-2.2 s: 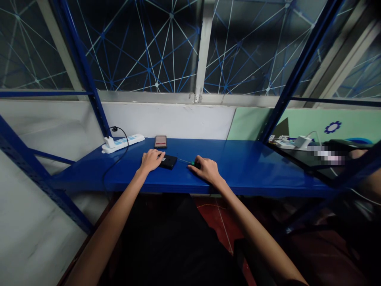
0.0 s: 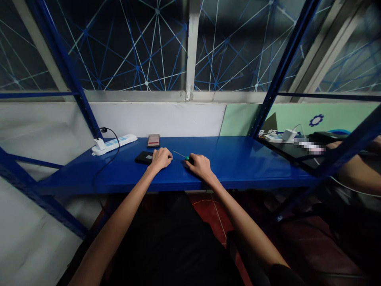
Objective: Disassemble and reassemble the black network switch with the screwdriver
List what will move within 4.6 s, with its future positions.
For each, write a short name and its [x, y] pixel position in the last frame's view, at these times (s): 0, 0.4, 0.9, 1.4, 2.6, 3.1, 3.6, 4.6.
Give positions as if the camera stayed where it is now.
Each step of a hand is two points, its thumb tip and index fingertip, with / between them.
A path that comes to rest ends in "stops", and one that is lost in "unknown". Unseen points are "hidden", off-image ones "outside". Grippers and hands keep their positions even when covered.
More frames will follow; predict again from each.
green and black screwdriver: [187, 158] [188, 157] [184, 164] stops
black network switch cover: [146, 158] [146, 158] [158, 161] stops
left hand: [171, 158]/[172, 159] [172, 154]/[173, 156] [158, 148]/[156, 148] [150, 148]/[150, 153] stops

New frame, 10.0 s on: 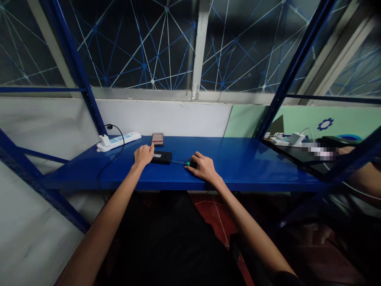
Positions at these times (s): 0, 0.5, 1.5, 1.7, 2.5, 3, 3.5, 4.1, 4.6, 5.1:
green and black screwdriver: [188, 164] [188, 163] [188, 163] [188, 163] [188, 164] [192, 160] [194, 158] [198, 153] [194, 154] [196, 156]
black network switch cover: [161, 157] [160, 158] [160, 157] [160, 157] [160, 158] [160, 158] [149, 156] [161, 158] [162, 156] [163, 149]
left hand: [153, 145]/[151, 152] [153, 145]/[151, 152] [152, 145]/[151, 152] [152, 145]/[151, 152] [153, 145]/[151, 152] [168, 151]/[167, 151] [175, 152]/[175, 153] [170, 155]/[170, 147] [161, 162]/[163, 151] [157, 139]/[166, 138]
right hand: [186, 166]/[192, 163] [186, 163]/[193, 165] [184, 165]/[192, 165] [186, 164]/[193, 166] [184, 166]/[192, 165] [187, 160]/[194, 163] [188, 158]/[195, 162] [197, 155]/[198, 157] [192, 156]/[198, 154] [172, 148]/[180, 156]

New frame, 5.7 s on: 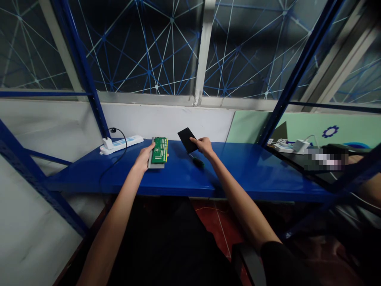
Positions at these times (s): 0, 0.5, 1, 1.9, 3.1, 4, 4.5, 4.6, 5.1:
green and black screwdriver: [196, 161] [196, 161] [186, 144] [178, 128] [164, 132] [155, 132] [170, 132] [174, 133] [178, 138]
black network switch cover: [188, 140] [179, 143] [173, 143] stops
switch base with green circuit board: [159, 153] [165, 165] [168, 164] stops
left hand: [157, 142]/[162, 145] [170, 159]/[168, 158] [170, 170]/[174, 157] [172, 171]/[176, 159] [177, 174]/[175, 158] [176, 173]/[174, 158] [179, 156]/[182, 156] stops
right hand: [190, 139]/[197, 146] [184, 139]/[187, 143] [186, 144]/[190, 146] [192, 130]/[194, 134] [181, 136]/[187, 142] [177, 140]/[179, 141] [181, 138]/[178, 137] [181, 138]/[178, 137] [173, 142]/[174, 145]

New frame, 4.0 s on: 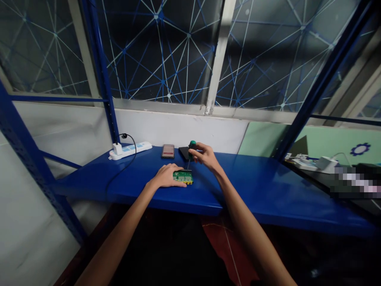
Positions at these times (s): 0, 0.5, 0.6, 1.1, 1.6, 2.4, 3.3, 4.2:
green and black screwdriver: [191, 151] [202, 151] [204, 152] [204, 155] [202, 156] [199, 157] [200, 155] [208, 155]
left hand: [186, 186]/[184, 169] [189, 167]/[192, 167] [189, 166]/[191, 168] stops
right hand: [190, 150]/[191, 151] [194, 148]/[190, 146] [194, 148]/[189, 147] [185, 153]/[185, 155] stops

